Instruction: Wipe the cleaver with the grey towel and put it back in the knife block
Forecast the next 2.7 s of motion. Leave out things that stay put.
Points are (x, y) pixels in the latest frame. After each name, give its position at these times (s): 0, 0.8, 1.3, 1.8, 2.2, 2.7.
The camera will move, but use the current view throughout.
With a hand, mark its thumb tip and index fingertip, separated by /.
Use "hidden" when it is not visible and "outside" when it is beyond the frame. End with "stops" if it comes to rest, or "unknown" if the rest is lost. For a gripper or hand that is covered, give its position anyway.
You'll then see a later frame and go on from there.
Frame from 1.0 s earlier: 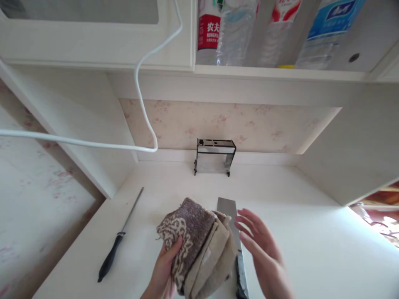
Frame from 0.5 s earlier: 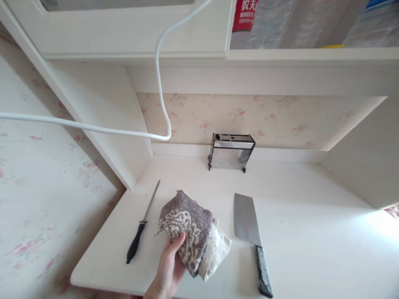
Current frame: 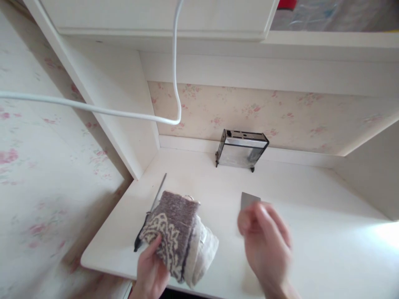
grey patterned towel: (179, 236) (101, 223) (180, 203) (201, 207) (207, 193) (184, 175)
black-handled sharpening steel: (152, 209) (169, 202) (194, 210) (208, 226) (211, 217) (228, 229)
left hand: (160, 236)/(165, 220) (102, 230)/(108, 215) (180, 215)/(182, 200) (196, 212)/(199, 209) (200, 191)/(201, 192) (183, 176)/(178, 170)
right hand: (252, 215)/(242, 217) (166, 219)/(165, 219) (204, 227)/(200, 215) (211, 243)/(205, 226) (219, 233)/(211, 219) (249, 256)/(232, 235)

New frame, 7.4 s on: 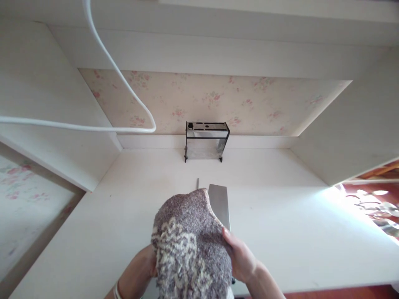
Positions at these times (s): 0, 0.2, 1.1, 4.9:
grey patterned towel: (192, 245) (206, 240) (241, 234) (279, 224)
steel cleaver: (220, 206) (220, 206) (220, 206) (223, 119)
right hand: (221, 225)/(201, 221) (229, 219)/(223, 202) (266, 224)/(266, 202) (215, 120)/(219, 122)

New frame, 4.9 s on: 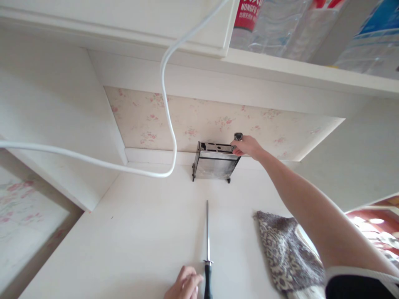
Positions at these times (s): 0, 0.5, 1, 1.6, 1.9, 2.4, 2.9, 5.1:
black-handled sharpening steel: (208, 253) (209, 244) (216, 143) (221, 111) (216, 112) (228, 117) (219, 137) (275, 146)
steel cleaver: (238, 143) (290, 150) stops
black and steel knife block: (215, 162) (215, 162) (215, 162) (215, 162) (215, 162) (215, 162) (215, 162) (264, 165)
right hand: (230, 144)/(234, 146) (245, 166)/(246, 161) (250, 211)/(245, 212) (252, 209)/(246, 212) (251, 209)/(246, 212) (251, 210)/(246, 213) (253, 209)/(246, 210) (302, 155)/(289, 156)

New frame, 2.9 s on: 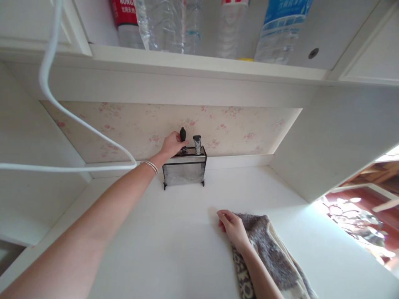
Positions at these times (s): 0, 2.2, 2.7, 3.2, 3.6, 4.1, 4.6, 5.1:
black-handled sharpening steel: (183, 141) (238, 144) stops
black and steel knife block: (185, 168) (233, 163) (234, 165) (231, 164) (229, 167) stops
right hand: (220, 213)/(216, 214) (261, 150)/(251, 152) (258, 151)/(250, 154) unknown

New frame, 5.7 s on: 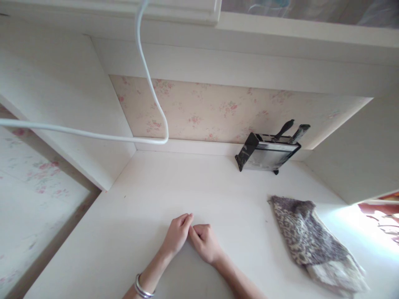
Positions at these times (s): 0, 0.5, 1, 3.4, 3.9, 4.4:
black and steel knife block: (267, 154) (267, 154) (267, 154) (256, 149) (216, 152) (212, 153)
right hand: (189, 227)/(199, 241) (189, 226)/(199, 240) (189, 227)/(199, 241) (281, 152)/(278, 139) (240, 159)/(234, 143) (232, 166)/(233, 147)

